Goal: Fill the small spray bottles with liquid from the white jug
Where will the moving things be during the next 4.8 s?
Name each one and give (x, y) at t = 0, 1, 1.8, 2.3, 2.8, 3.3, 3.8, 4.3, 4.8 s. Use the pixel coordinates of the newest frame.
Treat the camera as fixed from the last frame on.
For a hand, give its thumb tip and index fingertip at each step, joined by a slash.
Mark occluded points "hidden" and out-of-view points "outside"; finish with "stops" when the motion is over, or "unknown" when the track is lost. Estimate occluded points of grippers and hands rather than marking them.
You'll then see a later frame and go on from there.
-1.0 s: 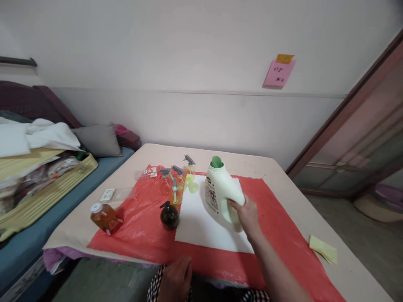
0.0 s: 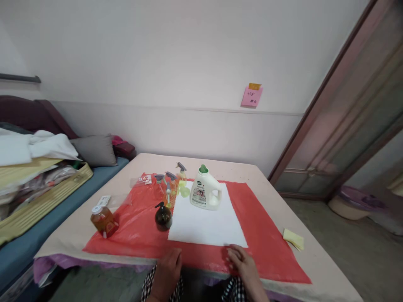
left hand: (177, 255)/(182, 252) (175, 265)/(180, 266) (177, 265)/(179, 271) (178, 264)/(179, 273) (180, 263)/(180, 274) (181, 260)/(183, 266) (180, 258)/(183, 262) (179, 260)/(181, 264) (177, 266)/(181, 268)

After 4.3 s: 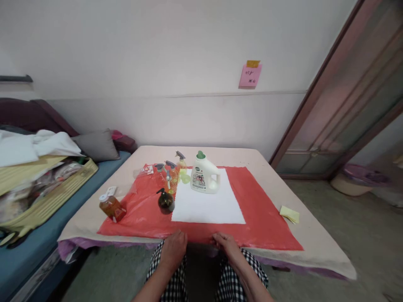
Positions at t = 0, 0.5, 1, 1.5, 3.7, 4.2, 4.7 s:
dark green bottle: (166, 204) (166, 204) (166, 204) (166, 204) (175, 215) (179, 224) (180, 224)
black pump head: (161, 191) (161, 191) (161, 191) (161, 191) (167, 208) (176, 220) (180, 215)
left hand: (182, 237)/(184, 240) (180, 242)/(184, 243) (182, 242)/(185, 244) (185, 226)/(187, 226) (181, 219)/(166, 210) (186, 229)/(172, 215) (186, 229)/(174, 214)
right hand: (213, 233)/(212, 241) (214, 236)/(212, 243) (213, 236)/(211, 242) (223, 222)/(216, 235) unknown

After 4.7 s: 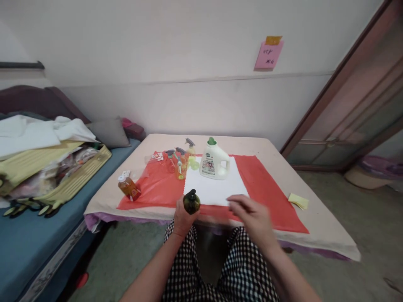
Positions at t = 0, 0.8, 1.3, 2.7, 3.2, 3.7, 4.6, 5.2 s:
white jug with green spout: (214, 160) (214, 160) (214, 160) (213, 160) (217, 164) (238, 187) (252, 185) (252, 182)
dark green bottle: (191, 204) (195, 210) (195, 209) (194, 205) (195, 204) (199, 200) (205, 193) (204, 191)
black pump head: (191, 196) (199, 203) (199, 203) (196, 177) stops
left hand: (197, 208)/(185, 195) (202, 216)/(194, 200) (203, 217)/(194, 200) (199, 212)/(187, 196) (199, 210)/(187, 195) unknown
right hand: (218, 203)/(219, 198) (201, 210)/(198, 200) (197, 208)/(199, 198) (220, 165)/(220, 164) (221, 158)/(224, 155) (229, 193)/(232, 169) (240, 193)/(242, 170) (241, 188)/(244, 167)

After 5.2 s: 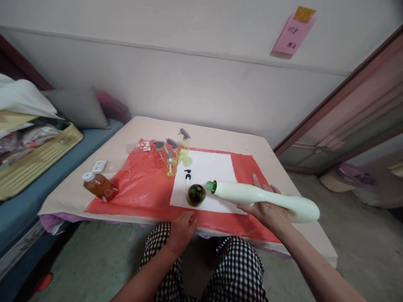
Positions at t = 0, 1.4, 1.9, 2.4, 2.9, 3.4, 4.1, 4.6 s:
left hand: (196, 217)/(195, 211) (201, 224)/(202, 228) stops
right hand: (243, 200)/(253, 178) (234, 197)/(232, 177) stops

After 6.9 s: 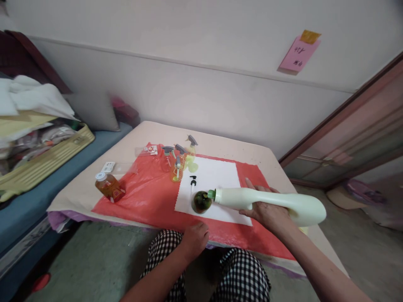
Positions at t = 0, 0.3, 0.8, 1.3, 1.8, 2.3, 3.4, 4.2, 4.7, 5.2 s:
white jug with green spout: (264, 200) (264, 200) (264, 200) (264, 200) (265, 200) (265, 201) (265, 200) (266, 200) (264, 202) (251, 175)

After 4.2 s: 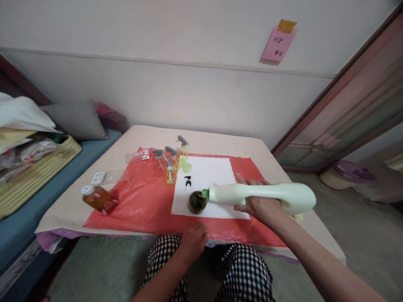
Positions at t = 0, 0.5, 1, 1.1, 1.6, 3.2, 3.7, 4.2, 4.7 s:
white jug with green spout: (256, 195) (255, 197) (241, 170) (239, 166) stops
dark green bottle: (198, 202) (198, 202) (198, 202) (198, 202) (198, 202) (197, 202) (202, 193) (209, 178) (207, 183)
black pump head: (188, 181) (188, 181) (188, 181) (188, 181) (188, 181) (201, 193) (207, 180) (230, 162) (230, 169)
left hand: (204, 232)/(206, 236) (204, 233)/(206, 236) (205, 232)/(207, 235) (205, 231)/(206, 235) (201, 224)/(204, 223) (203, 210)/(190, 192) (207, 202)/(196, 184) (207, 178)/(197, 167) (196, 174)/(199, 172)

